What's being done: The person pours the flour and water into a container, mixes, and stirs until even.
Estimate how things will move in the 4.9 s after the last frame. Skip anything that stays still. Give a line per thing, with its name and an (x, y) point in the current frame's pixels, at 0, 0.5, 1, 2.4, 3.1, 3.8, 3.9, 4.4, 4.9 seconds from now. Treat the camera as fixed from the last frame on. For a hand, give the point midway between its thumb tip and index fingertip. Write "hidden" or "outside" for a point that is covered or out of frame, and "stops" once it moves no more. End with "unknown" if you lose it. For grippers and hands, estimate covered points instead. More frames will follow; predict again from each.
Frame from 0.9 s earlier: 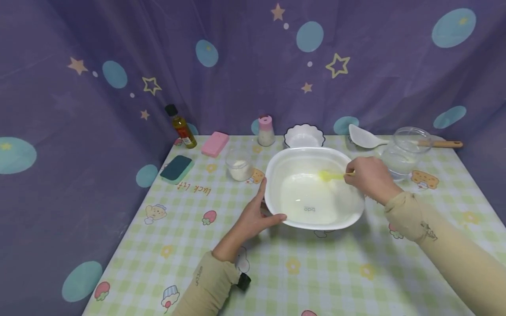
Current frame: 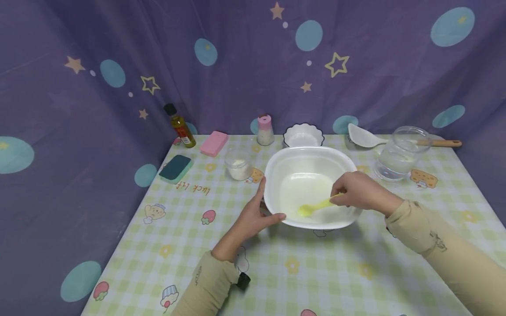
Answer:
yellow plastic spoon: (323, 205) (307, 190) (334, 177) (311, 198) (335, 178) (342, 190) (337, 193) (334, 188) (330, 200)
right hand: (327, 202) (312, 189) (336, 179) (317, 196) (337, 179) (342, 190) (338, 192) (337, 188) (333, 200)

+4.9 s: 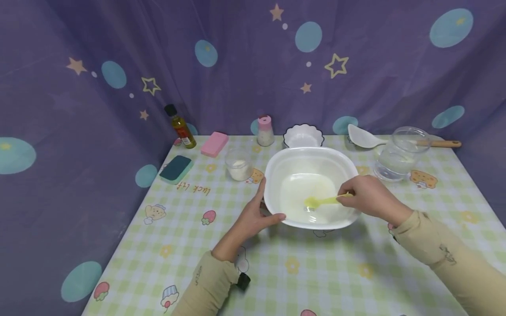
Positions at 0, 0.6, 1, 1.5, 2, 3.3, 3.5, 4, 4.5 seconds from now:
yellow plastic spoon: (330, 200) (307, 195) (319, 182) (341, 185) (336, 199) (334, 195) (336, 196) (341, 180) (375, 175)
right hand: (333, 201) (311, 194) (324, 184) (343, 185) (339, 198) (337, 190) (340, 191) (358, 179) (394, 183)

